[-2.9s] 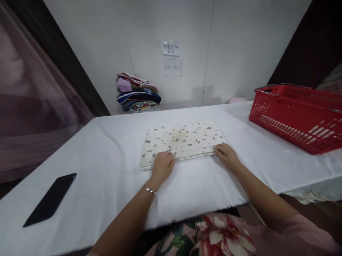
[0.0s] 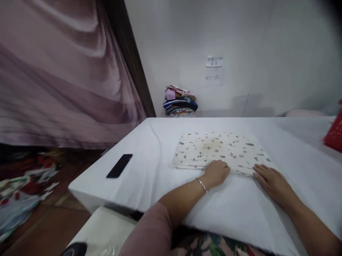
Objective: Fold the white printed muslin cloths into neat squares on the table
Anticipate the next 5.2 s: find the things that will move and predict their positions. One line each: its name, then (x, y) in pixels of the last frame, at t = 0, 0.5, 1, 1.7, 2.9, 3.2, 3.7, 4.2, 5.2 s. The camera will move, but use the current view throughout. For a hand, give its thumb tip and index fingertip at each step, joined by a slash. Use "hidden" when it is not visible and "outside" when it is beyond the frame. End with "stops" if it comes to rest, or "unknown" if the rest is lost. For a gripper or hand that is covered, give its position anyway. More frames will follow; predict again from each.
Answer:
left hand: (228, 172)/(228, 174) (181, 166)/(184, 165) (186, 165)/(188, 163) (185, 164)/(186, 167) (196, 159)/(196, 155) (188, 154)/(187, 149) (196, 138)/(192, 134) stops
right hand: (255, 176)/(251, 168) (234, 174)/(229, 167) (204, 166)/(202, 164) (204, 166)/(202, 167) (229, 161)/(228, 152) (246, 156)/(248, 151) (235, 138)/(239, 132) (231, 137)/(236, 133) (228, 146)/(229, 140)

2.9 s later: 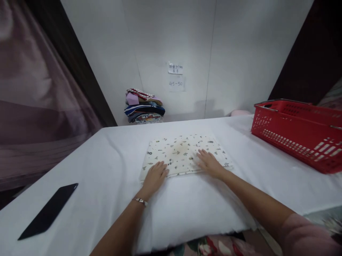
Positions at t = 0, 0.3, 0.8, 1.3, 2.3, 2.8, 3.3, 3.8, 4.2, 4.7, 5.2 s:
white printed muslin cloth: (183, 155) (185, 155) (184, 156) (184, 156) (187, 155) (188, 155) (189, 154) stops
left hand: (166, 169)/(166, 164) (158, 165)/(156, 159) (165, 146)/(161, 142) (164, 147)/(159, 143) (164, 147)/(159, 143) (156, 163)/(152, 158) (151, 169)/(147, 170) (177, 173)/(175, 170) (176, 174)/(177, 172) (173, 175)/(174, 175) (159, 180)/(163, 178)
right hand: (197, 163)/(196, 154) (210, 154)/(211, 149) (199, 139)/(202, 133) (196, 139)/(200, 135) (195, 148)/(195, 142) (208, 154)/(206, 149) (198, 165)/(196, 158) (189, 172)/(186, 170) (191, 171)/(187, 171) (188, 172)/(184, 172) (188, 174)/(185, 173)

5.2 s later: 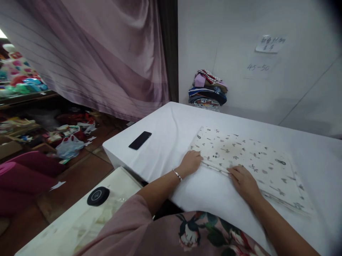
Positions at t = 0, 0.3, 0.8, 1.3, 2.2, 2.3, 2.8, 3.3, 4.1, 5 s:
white printed muslin cloth: (243, 158) (240, 157) (234, 153) (234, 155) (241, 157) (250, 160) (261, 162) (270, 162) (264, 161) (268, 163)
left hand: (200, 161)/(203, 161) (193, 147)/(193, 146) (196, 147)/(193, 147) (197, 143)/(191, 140) (214, 133)/(216, 135) (231, 131)/(231, 132) (294, 178)/(289, 172) (280, 175)/(279, 168) (277, 185)/(275, 175) (296, 190)/(289, 190)
right hand: (230, 173)/(226, 170) (246, 173)/(241, 170) (260, 169)/(255, 164) (227, 150)/(229, 144) (232, 139)/(230, 137) (242, 136)/(235, 135) (298, 163)/(278, 162) unknown

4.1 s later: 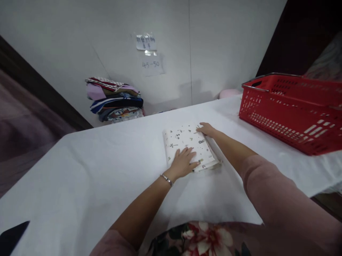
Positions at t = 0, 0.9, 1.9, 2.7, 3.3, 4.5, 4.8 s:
left hand: (200, 163)/(197, 154) (208, 158)/(207, 161) (215, 162)/(213, 161) (216, 164)/(215, 161) (181, 177)/(179, 166) (177, 172)/(179, 164) (176, 175)/(181, 166)
right hand: (196, 131)/(199, 123) (216, 159)/(214, 144) (218, 156)/(215, 146) (215, 158)/(214, 148) (216, 155)/(214, 146) (212, 148)/(210, 142) (215, 157)/(212, 151)

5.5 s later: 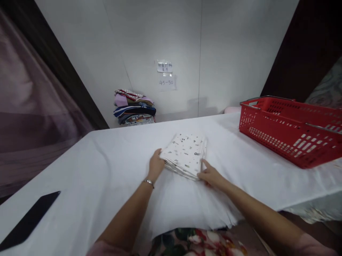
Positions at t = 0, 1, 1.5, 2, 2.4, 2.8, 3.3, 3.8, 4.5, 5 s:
white printed muslin cloth: (185, 154) (175, 153) (176, 153) (177, 153) (175, 152) (175, 153) (174, 155) (175, 156) (177, 163) (177, 173)
left hand: (162, 159)/(163, 150) (188, 170)/(185, 166) (182, 169)/(184, 166) (190, 174)/(189, 167) (164, 171)/(171, 167) (157, 178)/(165, 166) (153, 178)/(162, 167) (148, 168)/(155, 154) (141, 163)/(146, 148) (131, 147)/(139, 133)
right hand: (199, 175)/(202, 159) (197, 142)/(200, 143) (199, 142)/(200, 141) (201, 144)/(202, 143) (198, 157)/(199, 154) (208, 162)/(200, 154) (204, 163)/(195, 158) (205, 153)/(197, 146) (206, 147)/(197, 138) (197, 126)/(190, 121)

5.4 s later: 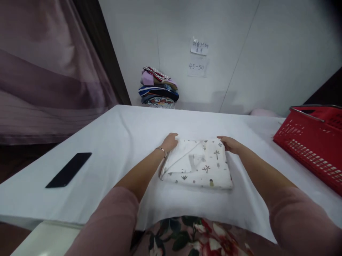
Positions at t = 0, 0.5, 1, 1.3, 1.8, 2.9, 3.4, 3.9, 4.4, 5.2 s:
white printed muslin cloth: (198, 163) (200, 163) (197, 164) (198, 165) (199, 161) (192, 145) (191, 146) stops
left hand: (177, 140)/(178, 135) (197, 175)/(194, 169) (173, 143)/(171, 145) (179, 142)/(172, 143) (176, 144)/(183, 135) (175, 161)/(179, 157) (221, 161)/(216, 156) (220, 160)/(218, 156) (221, 161)/(217, 157) (217, 162)/(219, 161)
right hand: (219, 142)/(216, 138) (216, 142)/(218, 138) (215, 141)/(218, 139) (215, 142)/(218, 139) (219, 146)/(219, 130) (219, 163)/(216, 154) (223, 158)/(222, 160) (220, 158)/(217, 160) (218, 159)/(217, 160) (220, 158)/(219, 162)

